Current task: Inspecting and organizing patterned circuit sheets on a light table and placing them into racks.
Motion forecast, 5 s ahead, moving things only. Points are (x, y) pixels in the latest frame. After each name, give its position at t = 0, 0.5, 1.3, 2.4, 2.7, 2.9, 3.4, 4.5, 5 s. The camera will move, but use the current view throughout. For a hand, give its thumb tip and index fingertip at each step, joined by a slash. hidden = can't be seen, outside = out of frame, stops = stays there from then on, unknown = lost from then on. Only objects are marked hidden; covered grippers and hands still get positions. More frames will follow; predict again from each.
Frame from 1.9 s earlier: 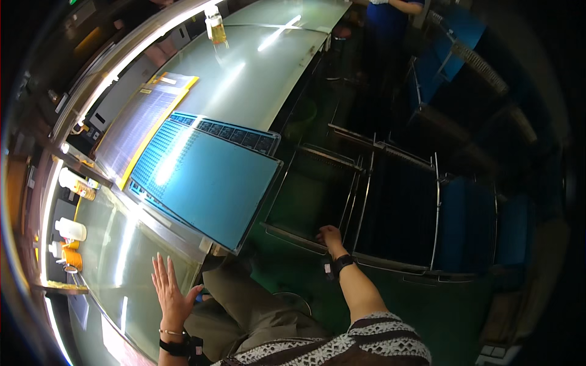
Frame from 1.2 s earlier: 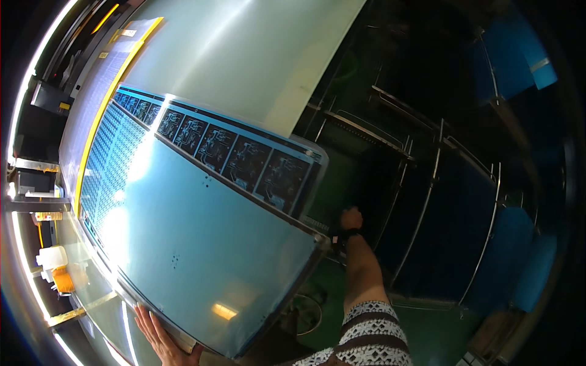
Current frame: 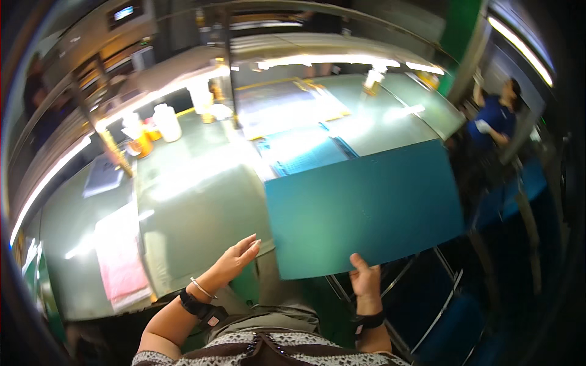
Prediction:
blue metal panel: (364, 210) (213, 239) (216, 238) (217, 235) (211, 236) (211, 237) (132, 178) (201, 235) (201, 235)
clear film with dot pattern: (307, 156) (307, 156) (307, 156) (307, 156) (307, 156) (307, 156) (307, 156) (307, 156) (317, 162)
left hand: (257, 248)/(256, 235) (147, 259)/(153, 256) (144, 254)/(143, 256) (167, 236)/(153, 233) (237, 275)/(223, 245) (231, 269)/(226, 249) (99, 231)/(110, 225) (302, 216)/(303, 194) unknown
right hand: (353, 257)/(360, 242) (268, 274)/(264, 278) (331, 257)/(341, 230) (329, 267)/(336, 240) (340, 256)/(335, 237) (341, 254)/(336, 236) (329, 264)/(336, 237) (328, 258)/(335, 237) (336, 256)/(339, 239)

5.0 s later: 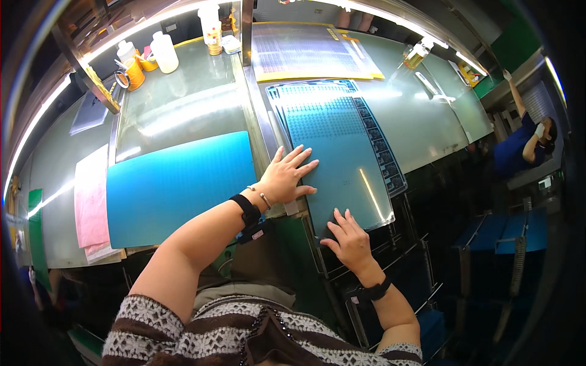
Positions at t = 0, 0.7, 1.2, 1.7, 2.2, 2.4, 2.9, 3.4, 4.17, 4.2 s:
clear film with dot pattern: (334, 157) (380, 119) (423, 127) (317, 181) (204, 180) (175, 198) (177, 195) (173, 195) (179, 196) (179, 196)
right hand: (324, 242)/(333, 224) (449, 182)/(445, 180) (513, 220)/(510, 209) (419, 242)/(412, 234) (316, 209)/(315, 210) (273, 227)/(270, 227) (272, 225)/(275, 227) (272, 225)/(274, 226) (277, 223)/(278, 226) (277, 222)/(278, 225)

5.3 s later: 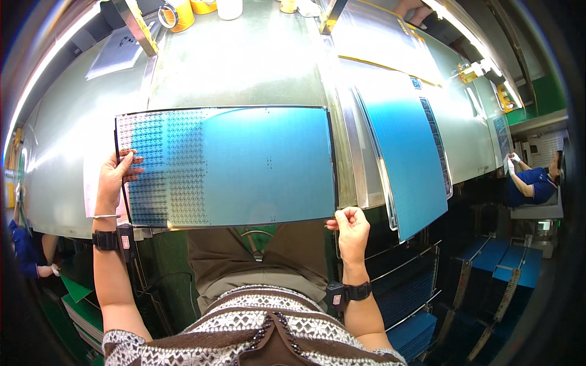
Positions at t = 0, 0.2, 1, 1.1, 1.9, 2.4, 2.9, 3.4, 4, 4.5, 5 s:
blue metal panel: (235, 167) (235, 167) (235, 167) (235, 167) (235, 167) (235, 167) (235, 167) (227, 176) (264, 197) (277, 181) (277, 181)
clear film with dot pattern: (229, 167) (229, 167) (239, 169) (238, 166) (243, 164) (243, 166) (242, 176) (229, 174) hidden hidden hidden
blue metal panel: (405, 154) (405, 154) (405, 154) (405, 154) (405, 154) (405, 154) (405, 154) (405, 154) (405, 154) (398, 147) (492, 191)
left hand: (129, 153)/(133, 152) (130, 154)/(134, 153) (154, 140)/(148, 143) (154, 139)/(145, 141) (157, 137)/(156, 121) (157, 139)/(150, 122) (157, 140)/(140, 123) unknown
right hand: (339, 211)/(340, 213) (339, 211)/(340, 214) (350, 212)/(355, 207) (350, 211)/(353, 207) (347, 215)/(351, 196) (326, 134)/(334, 114) (325, 244)/(337, 208) (337, 201)/(323, 190) (380, 134)/(386, 127) (417, 197)/(410, 195) (458, 223)/(477, 212)

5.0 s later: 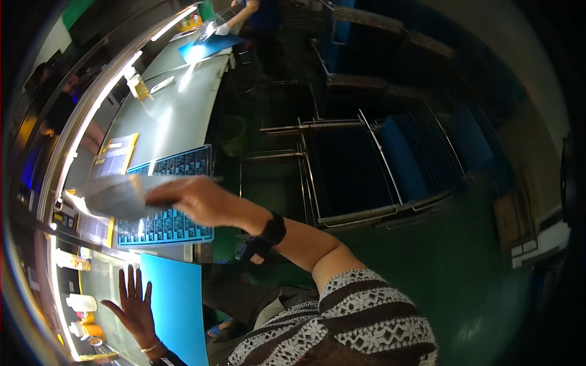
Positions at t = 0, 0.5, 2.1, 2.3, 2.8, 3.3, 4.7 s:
blue metal panel: (124, 197) (175, 233) (161, 220) stops
clear film with dense grid pattern: (124, 197) (176, 233) (185, 266) (176, 280) (192, 325) stops
left hand: (103, 301)/(121, 269) (154, 271)/(169, 257) (135, 306)/(146, 292) (143, 328)/(146, 322) outside outside outside
right hand: (174, 205)/(151, 198) (203, 305)/(190, 286) (196, 205)/(187, 206) (192, 214)/(186, 212) (219, 263)/(220, 263) (211, 258)/(215, 256) (213, 258)/(217, 257)

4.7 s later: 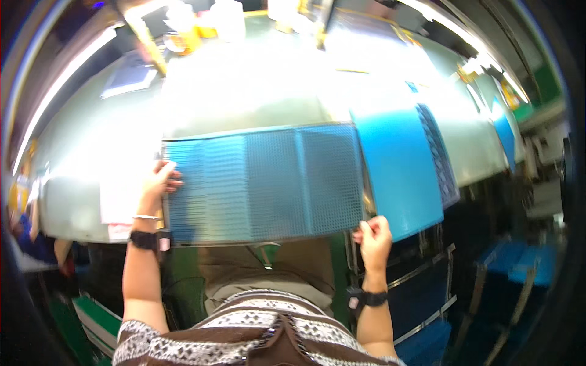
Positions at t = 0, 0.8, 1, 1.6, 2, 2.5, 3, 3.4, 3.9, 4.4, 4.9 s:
blue metal panel: (261, 186) (261, 186) (261, 186) (261, 186) (261, 186) (261, 186) (261, 186) (261, 186) (264, 196) (267, 198) (283, 216)
clear film with dense grid pattern: (261, 188) (269, 183) (268, 183) (270, 182) (268, 183) (266, 185) (269, 187) (269, 187) (267, 194) (270, 195) (285, 213)
left hand: (173, 163)/(173, 166) (185, 152)/(182, 138) (184, 153)/(180, 139) (179, 160)/(178, 145) (176, 164)/(177, 145) (179, 160)/(177, 144) (187, 160)/(174, 143) (189, 163)/(174, 144) (187, 172)/(166, 154) (188, 240)/(188, 247) (186, 248)/(195, 248)
right hand: (364, 222)/(367, 227) (372, 223)/(374, 228) (371, 223)/(374, 228) (372, 223)/(375, 228) (372, 223)/(375, 229) (370, 225)/(373, 226) (350, 169)/(362, 148) (349, 156)/(361, 136) (359, 249)/(367, 235) (372, 231)/(363, 229) (381, 258)/(371, 247)

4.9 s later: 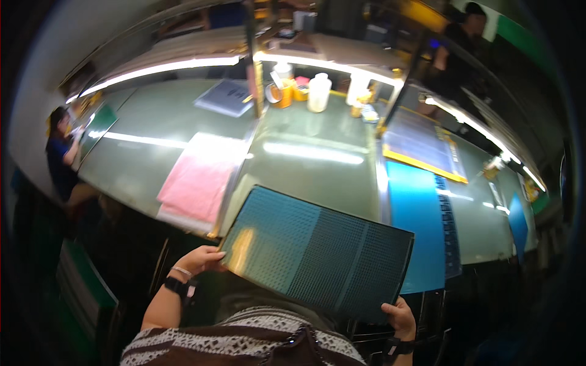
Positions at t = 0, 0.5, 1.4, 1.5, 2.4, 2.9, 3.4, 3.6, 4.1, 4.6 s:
blue metal panel: (316, 253) (495, 114) hidden hidden hidden hidden hidden hidden hidden hidden
blue metal panel: (417, 227) (417, 227) (409, 231) (410, 230) (369, 217) (408, 213) (421, 170) (421, 170) (421, 170) hidden
clear film with dense grid pattern: (316, 253) (494, 114) hidden hidden hidden hidden hidden hidden hidden hidden
blue panel with black circuit pattern: (450, 227) (450, 227) (450, 227) (450, 227) (422, 230) (475, 243) (411, 233) (409, 228) stops
left hand: (223, 252)/(228, 257) (317, 226)/(324, 216) (293, 261)/(312, 230) (293, 260)/(311, 229) (336, 222)/(340, 221) (386, 213)/(387, 216) (370, 253)/(381, 233) (360, 254)/(378, 235) (324, 237)/(352, 215) (320, 235)/(344, 212)
right hand: (385, 304)/(379, 296) (498, 217)/(493, 205) (435, 283)/(434, 293) (430, 285)/(425, 291) (437, 268)/(432, 270) (464, 301)/(459, 302) (416, 272)/(403, 273) (420, 318)/(416, 319) outside outside

